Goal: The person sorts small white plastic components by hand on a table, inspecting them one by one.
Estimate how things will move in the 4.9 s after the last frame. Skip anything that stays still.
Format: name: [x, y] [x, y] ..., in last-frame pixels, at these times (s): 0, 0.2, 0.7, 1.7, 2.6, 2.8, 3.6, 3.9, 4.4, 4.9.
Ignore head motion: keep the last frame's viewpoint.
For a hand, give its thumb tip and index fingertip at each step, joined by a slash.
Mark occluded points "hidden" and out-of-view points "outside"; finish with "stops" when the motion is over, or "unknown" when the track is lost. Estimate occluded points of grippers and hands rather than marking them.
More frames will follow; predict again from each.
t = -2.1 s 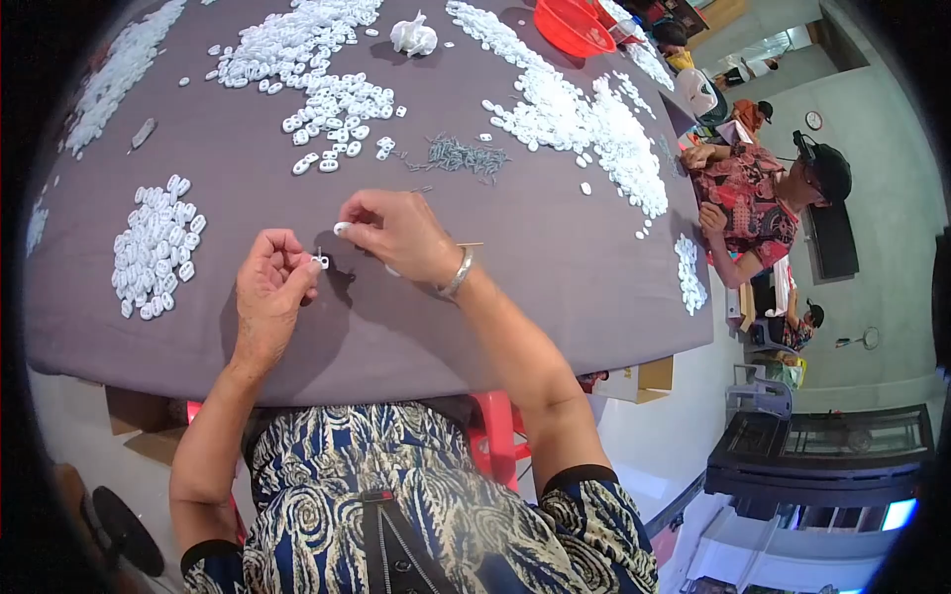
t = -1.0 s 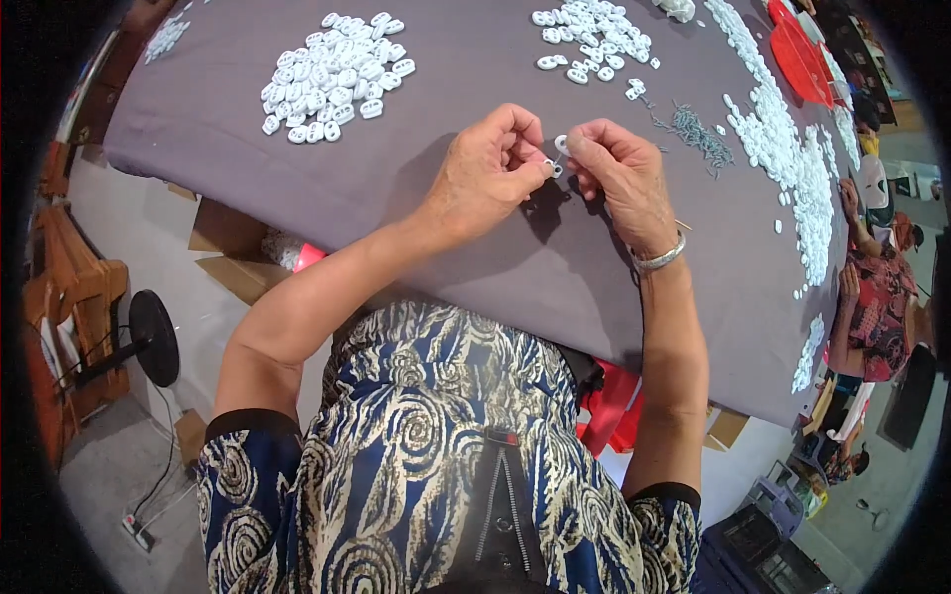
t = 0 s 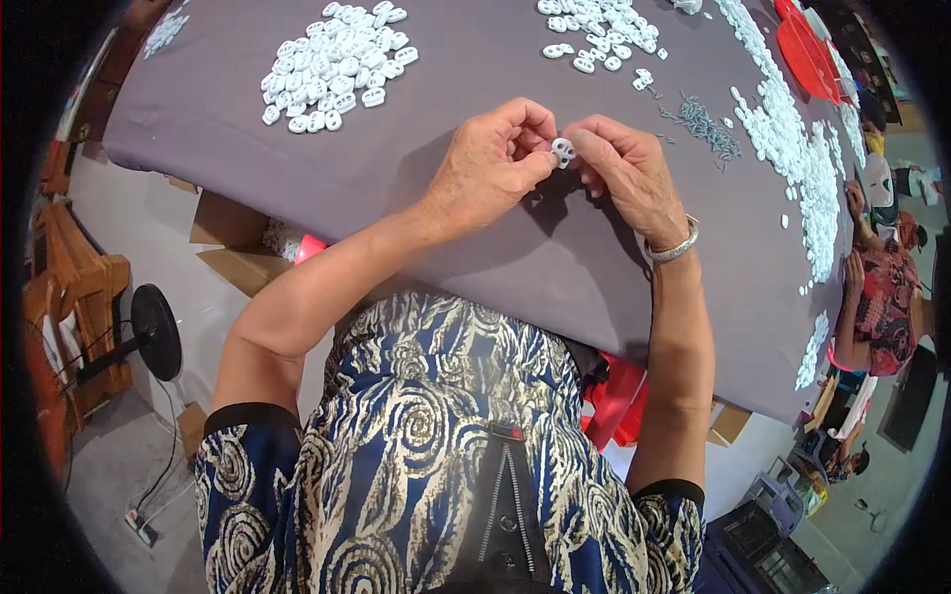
white oval two-hole plastic shell: [563, 147] [564, 146] [564, 153] hidden hidden hidden [412, 76] stops
left hand: [554, 153]/[550, 140] [553, 155]/[547, 144] [556, 156]/[555, 141] [556, 145]/[566, 149] [550, 130]/[546, 125] [459, 88]/[452, 83] [512, 133]/[507, 119] [515, 138]/[513, 124] [505, 115]/[509, 97] [563, 51]/[555, 42]
right hand: [573, 133]/[562, 145] [580, 138]/[575, 132] [549, 176]/[566, 144] [519, 202]/[512, 179] [537, 144]/[567, 142] [607, 177]/[630, 166] [679, 138]/[681, 127] [658, 132]/[663, 129] [639, 135]/[635, 129] [628, 133]/[628, 133]

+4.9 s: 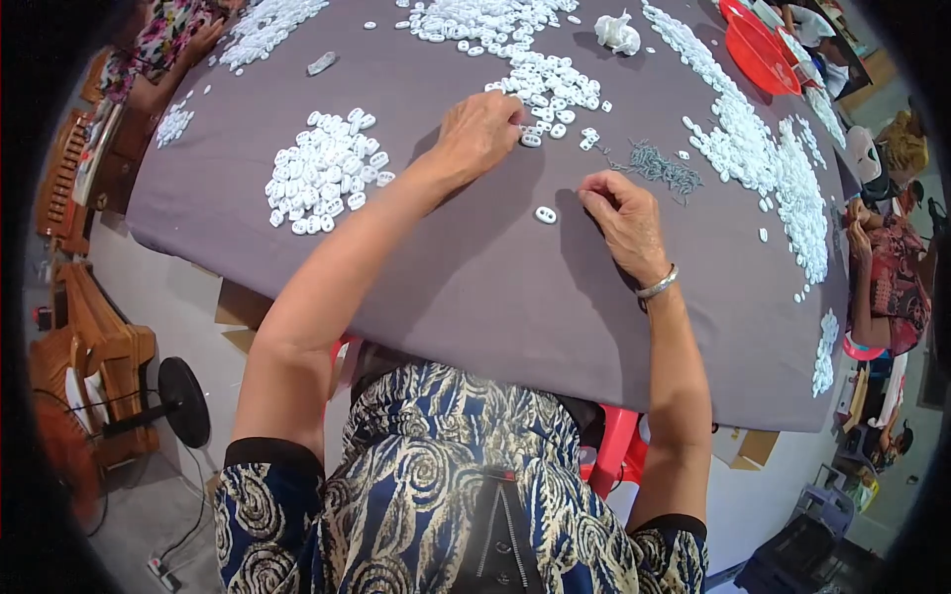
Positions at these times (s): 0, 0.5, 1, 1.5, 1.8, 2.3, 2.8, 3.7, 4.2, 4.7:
small white plastic insert: hidden [541, 152] [559, 198] [553, 201] [562, 214] [566, 220] [567, 220] [563, 219] [547, 233] [504, 226]
small metal spring: [575, 192] [575, 185] [567, 195] [561, 200] [565, 203] [565, 210] [565, 211] [556, 220] [550, 226] [506, 216]
left hand: [516, 127]/[510, 119] [533, 157]/[526, 154] [555, 200]/[556, 184] [550, 203]/[549, 190] [556, 215]/[554, 190] [556, 218]/[551, 188] [556, 218]/[552, 186] [558, 213]/[550, 178] [531, 230]/[528, 191] [493, 226]/[484, 194]
right hand: [585, 193]/[586, 192] [585, 186]/[584, 185] [571, 196]/[567, 197] [570, 198]/[566, 202] [575, 193]/[569, 196] [568, 199]/[564, 205] [569, 198]/[566, 207] [566, 200]/[573, 202] [574, 200]/[570, 204] [564, 206]/[566, 198]

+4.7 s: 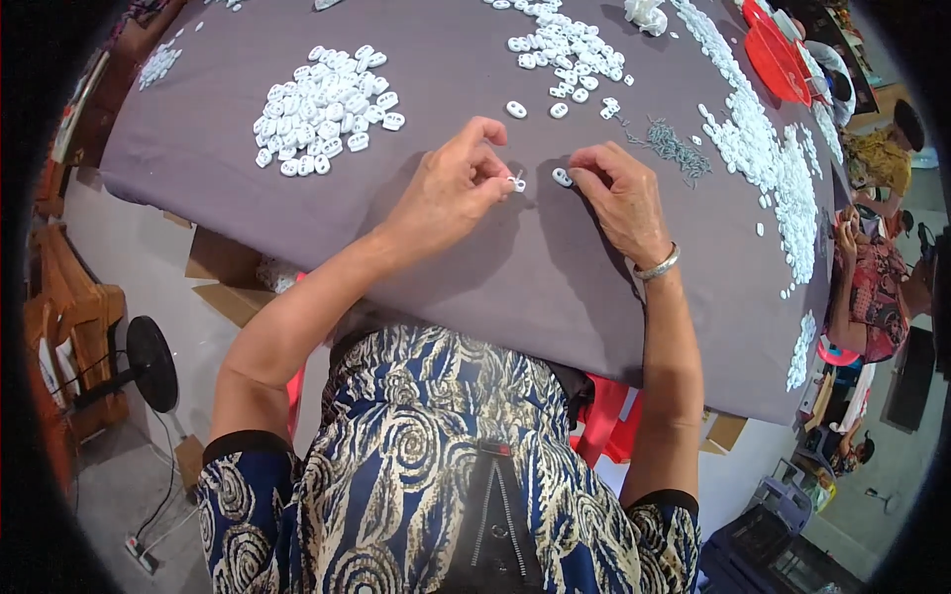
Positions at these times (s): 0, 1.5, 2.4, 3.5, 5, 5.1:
white oval two-hole plastic shell: [562, 177] [562, 178] [553, 181] [559, 204] hidden hidden
small white plastic insert: [517, 184] [556, 198] hidden hidden hidden hidden
small metal spring: [520, 174] [557, 188] hidden hidden hidden hidden
left hand: [506, 182]/[499, 148] [546, 193]/[549, 154] [545, 188]/[542, 148] [558, 205]/[558, 174] [581, 143]/[591, 152] [581, 142]/[591, 151]
right hand: [578, 172]/[581, 163] [570, 172]/[567, 171] [558, 187]/[560, 179] [543, 220]/[560, 204] [561, 191]/[544, 182] [563, 190]/[545, 181]

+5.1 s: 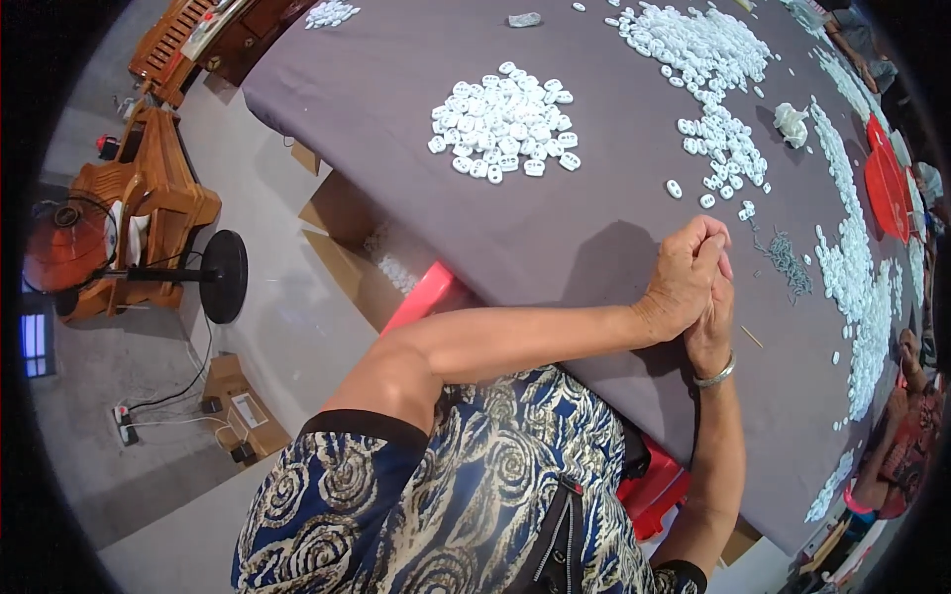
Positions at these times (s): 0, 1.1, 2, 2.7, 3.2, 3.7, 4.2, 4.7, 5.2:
pile of assembled white cord locks: [504, 122] [504, 122] [504, 122] [471, 114] [353, 154] hidden hidden hidden hidden
left hand: [720, 237]/[725, 247] [668, 246]/[676, 249] [606, 193]/[605, 181] [567, 105]/[561, 87] [409, 133]/[406, 124] [406, 129]/[408, 119] [463, 77]/[464, 67] [326, 169]/[321, 166] [519, 192]/[520, 165]
right hand: [694, 275]/[679, 260] [662, 271]/[667, 275] [653, 288]/[681, 296] [649, 288]/[676, 295] [650, 287]/[676, 295] [655, 284]/[680, 292] [648, 291]/[672, 297] [645, 288]/[670, 293] [641, 288]/[669, 296]

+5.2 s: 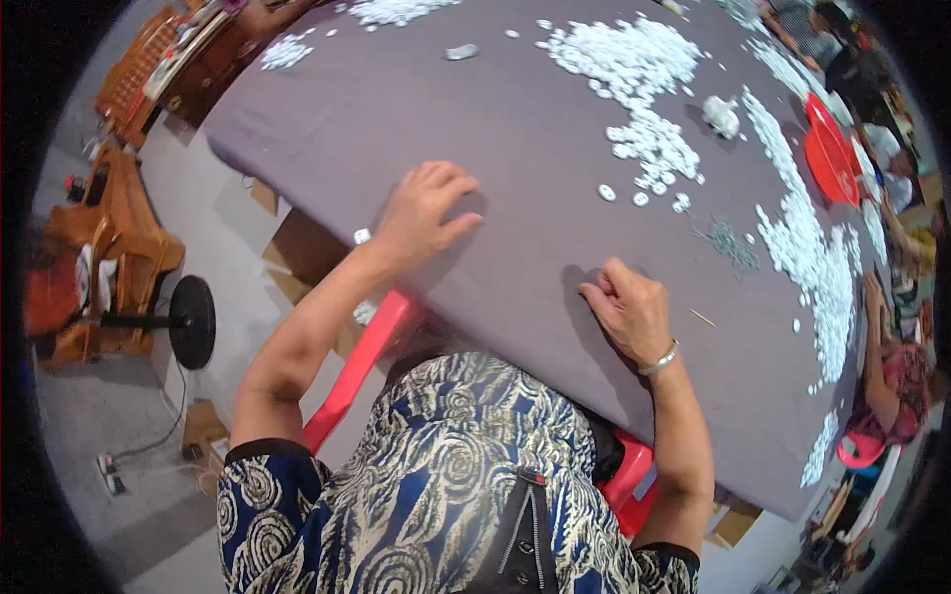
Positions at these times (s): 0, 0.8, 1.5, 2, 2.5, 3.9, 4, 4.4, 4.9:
handful of loose white plastic parts: [657, 147] [657, 147] [654, 146] [633, 148] [589, 191] [632, 234] [631, 233] [658, 232] [658, 232]
left hand: [464, 213]/[462, 188] [376, 214]/[370, 213] [543, 231]/[544, 221] [544, 233]/[544, 223] [548, 243]/[560, 224] [610, 188]/[624, 161] [601, 175]/[613, 156] [616, 184]/[616, 174] [628, 233]/[642, 219]
right hand: [586, 287]/[614, 290] [594, 283]/[613, 278] [624, 181]/[661, 169] [659, 133]/[679, 118] [616, 208]/[611, 187] [661, 264]/[662, 253] [670, 260]/[670, 250] [638, 267]/[643, 254] [640, 262]/[642, 253]

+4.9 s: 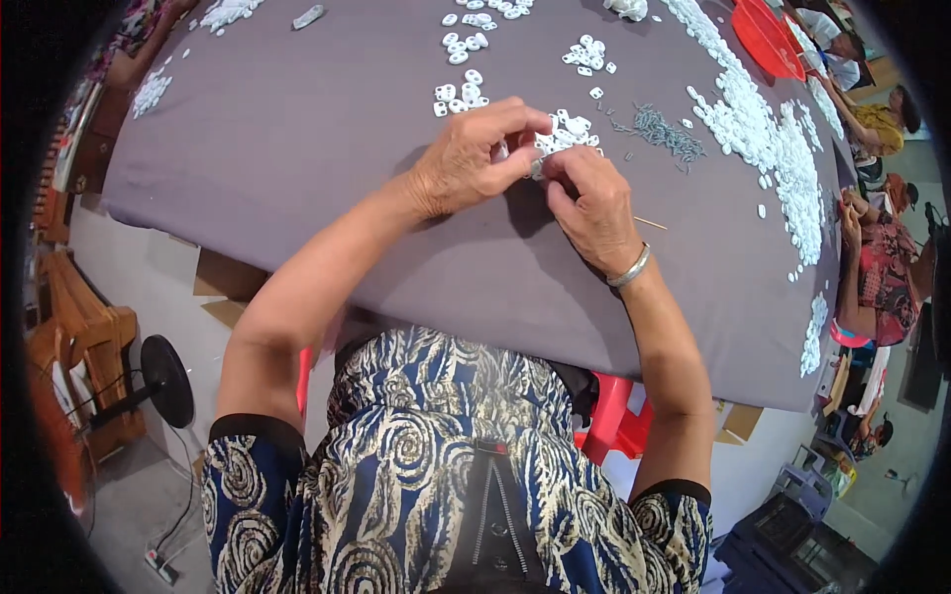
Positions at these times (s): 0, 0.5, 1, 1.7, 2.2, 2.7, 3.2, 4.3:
small white plastic insert: [538, 169] [553, 163] [552, 162] [543, 162] [544, 159] [550, 162] [564, 182] [557, 182]
small metal spring: hidden hidden hidden hidden hidden [629, 139] [568, 168] [556, 174]
left hand: [529, 149]/[542, 128] [546, 166]/[559, 126] [547, 167]/[558, 127] [542, 163]/[550, 128] [542, 160]/[547, 121] [547, 161]/[553, 127] [557, 182]/[569, 138] [549, 177]/[551, 144]
right hand: [556, 176]/[555, 166] [565, 162]/[565, 151] [560, 166]/[561, 170] [644, 151]/[649, 146] [630, 155]/[638, 153] [626, 145]/[629, 133] [577, 165]/[577, 136] [568, 169]/[571, 138]

